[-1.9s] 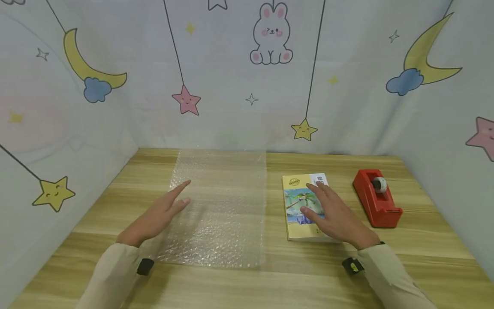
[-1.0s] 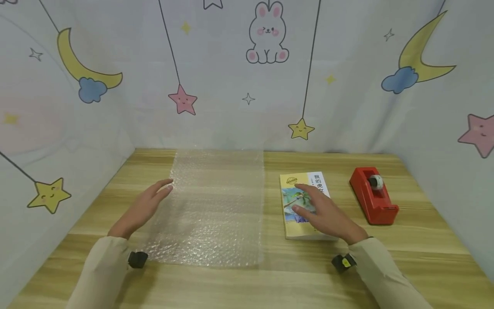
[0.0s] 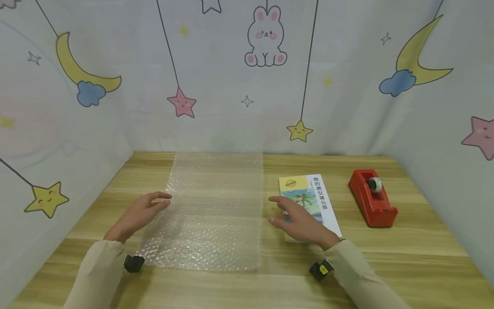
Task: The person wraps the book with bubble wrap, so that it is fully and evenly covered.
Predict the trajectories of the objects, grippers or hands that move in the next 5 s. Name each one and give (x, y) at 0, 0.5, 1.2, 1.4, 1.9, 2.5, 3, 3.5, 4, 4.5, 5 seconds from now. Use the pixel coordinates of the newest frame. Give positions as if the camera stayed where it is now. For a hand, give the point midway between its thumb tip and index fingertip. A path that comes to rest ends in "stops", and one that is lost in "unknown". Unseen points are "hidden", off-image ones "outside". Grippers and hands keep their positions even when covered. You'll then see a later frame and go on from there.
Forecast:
clear bubble wrap sheet: (211, 209) (211, 209) (213, 209) (213, 208) (209, 212) (205, 211) stops
left hand: (169, 198) (168, 201) (164, 209) (164, 211) (162, 225) (161, 229) (161, 230) (159, 224) (150, 215) (150, 216) (152, 202)
right hand: (265, 207) (252, 213) (247, 219) (249, 218) (253, 215) (254, 218) (257, 220) (258, 215) (259, 209) (260, 207) (261, 202)

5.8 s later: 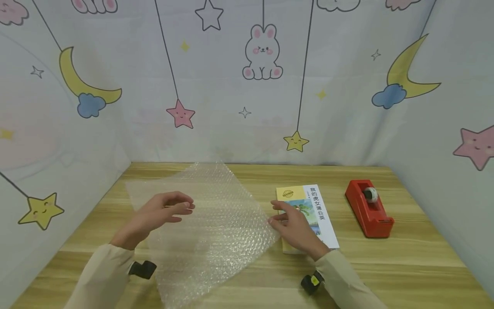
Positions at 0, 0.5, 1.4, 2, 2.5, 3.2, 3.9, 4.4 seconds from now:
left hand: (189, 203) (206, 199) (236, 191) (254, 189) (263, 186) (273, 195) (283, 200) (277, 201)
right hand: (265, 209) (270, 206) (275, 205) (274, 206) (280, 208) (291, 210) (309, 209) (316, 217)

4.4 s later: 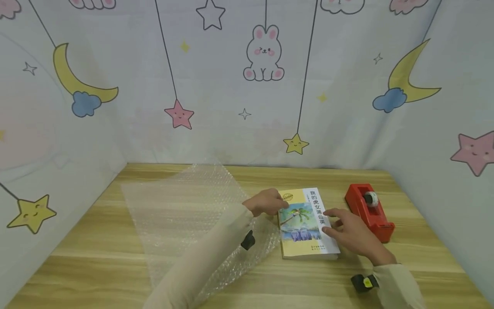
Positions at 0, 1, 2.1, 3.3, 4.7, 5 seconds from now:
yellow and white paperback book: (306, 221) (305, 222) (308, 218) (306, 205) (290, 204) (284, 203)
left hand: (277, 205) (277, 200) (290, 202) (289, 186) (269, 190) (263, 190)
right hand: (316, 222) (315, 227) (317, 227) (315, 209) (300, 206) (294, 205)

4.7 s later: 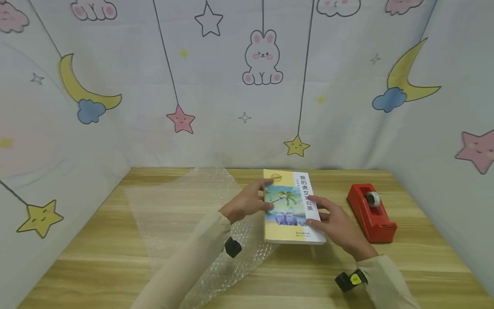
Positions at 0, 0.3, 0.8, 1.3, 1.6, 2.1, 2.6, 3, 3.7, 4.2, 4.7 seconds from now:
yellow and white paperback book: (291, 206) (285, 205) (278, 206) (269, 208) (264, 209) (258, 211) (256, 212) (254, 213) (249, 215) (243, 215) (239, 216)
left hand: (270, 192) (264, 192) (257, 194) (248, 196) (243, 197) (238, 198) (233, 202) (231, 203) (226, 204) (221, 205) (216, 206)
right hand: (301, 207) (295, 207) (288, 209) (281, 210) (277, 212) (272, 213) (269, 215) (267, 216) (262, 217) (257, 218) (253, 220)

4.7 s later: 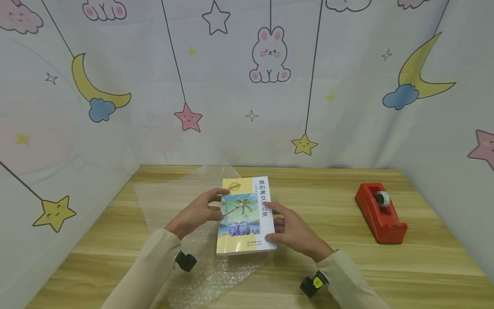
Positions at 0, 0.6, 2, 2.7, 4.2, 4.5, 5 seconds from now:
yellow and white paperback book: (246, 214) (243, 213) (233, 214) (225, 214) (214, 216) (212, 215) (209, 212)
left hand: (223, 204) (220, 203) (213, 210) (205, 210) (195, 212) (194, 211) (190, 209)
right hand: (260, 218) (257, 218) (249, 222) (239, 225) (230, 229) (228, 228) (224, 227)

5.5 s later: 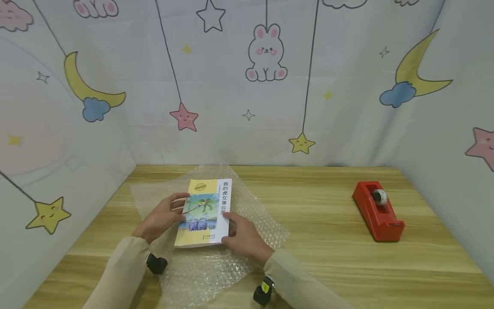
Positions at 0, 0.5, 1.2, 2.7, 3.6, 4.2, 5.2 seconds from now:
right hand: (220, 226) (220, 225) (219, 225) (217, 239) (216, 239) (201, 269) (194, 292)

